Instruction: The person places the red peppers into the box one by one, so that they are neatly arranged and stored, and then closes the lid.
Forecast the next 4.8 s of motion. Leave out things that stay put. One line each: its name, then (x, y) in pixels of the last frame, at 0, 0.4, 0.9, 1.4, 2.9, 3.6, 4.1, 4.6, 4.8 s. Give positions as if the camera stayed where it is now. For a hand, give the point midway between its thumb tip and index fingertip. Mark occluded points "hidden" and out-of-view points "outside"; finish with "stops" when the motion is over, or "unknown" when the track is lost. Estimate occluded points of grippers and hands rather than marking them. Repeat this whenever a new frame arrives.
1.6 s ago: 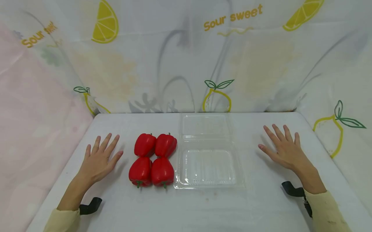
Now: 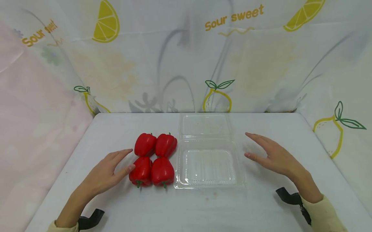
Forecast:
red bell pepper: (141, 171) (141, 171) (141, 171) (141, 171) (140, 171) (140, 170) (137, 170) (136, 163) (144, 162)
left hand: (129, 159) (131, 164) (133, 169) (135, 171) (132, 169) (135, 171) (130, 170) (129, 165) (137, 164)
right hand: (244, 146) (241, 148) (237, 153) (235, 157) stops

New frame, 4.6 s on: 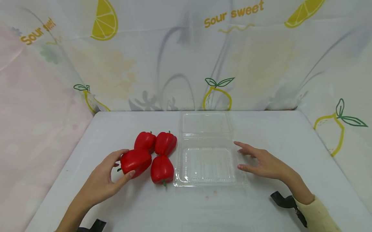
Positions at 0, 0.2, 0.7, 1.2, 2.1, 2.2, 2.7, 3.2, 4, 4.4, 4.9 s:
red bell pepper: (136, 162) (143, 161) (160, 158) (177, 158) (204, 165) (207, 166) (214, 166) (219, 168) (221, 169) stops
left hand: (129, 163) (136, 163) (152, 161) (170, 162) (198, 169) (201, 170) (207, 170) (213, 172) stops

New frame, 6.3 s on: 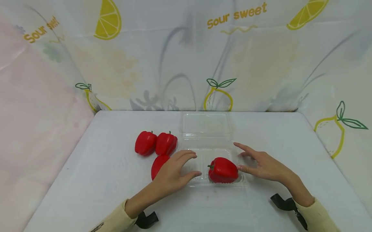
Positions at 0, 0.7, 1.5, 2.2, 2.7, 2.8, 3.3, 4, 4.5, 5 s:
left hand: (195, 167) (177, 167) (171, 171) (165, 170) (161, 170) (160, 169) (159, 171) (158, 175) (157, 176) (152, 170)

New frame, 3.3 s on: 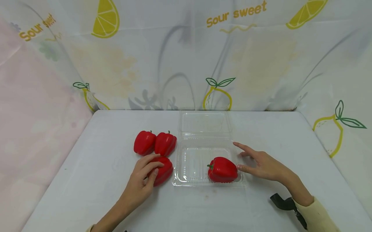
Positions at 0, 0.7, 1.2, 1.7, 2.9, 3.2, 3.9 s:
red bell pepper: (160, 171) (160, 171) (160, 172) (154, 168) (180, 161) (186, 161) (193, 165)
left hand: (158, 171) (157, 175) (156, 176) (151, 170) (174, 164) (180, 164) (188, 168)

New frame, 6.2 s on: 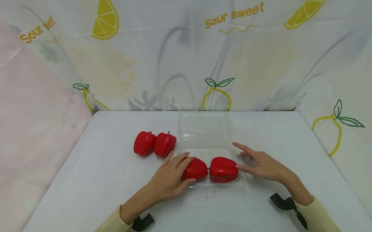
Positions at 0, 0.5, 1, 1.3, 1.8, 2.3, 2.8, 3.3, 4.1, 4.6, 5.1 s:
left hand: (191, 172) (186, 169) (176, 162) (167, 155) (155, 148) (149, 144) (145, 145) (145, 144) (142, 145) (141, 141) (137, 142)

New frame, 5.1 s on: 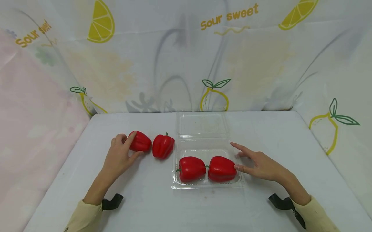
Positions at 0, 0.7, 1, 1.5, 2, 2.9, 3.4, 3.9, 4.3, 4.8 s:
red bell pepper: (139, 142) (138, 142) (137, 144) (135, 143) (140, 141) (167, 141) (184, 144) (196, 145) (203, 144) (210, 144)
left hand: (135, 144) (131, 145) (130, 146) (128, 144) (132, 142) (160, 144) (177, 146) (190, 147) (198, 145) (204, 145)

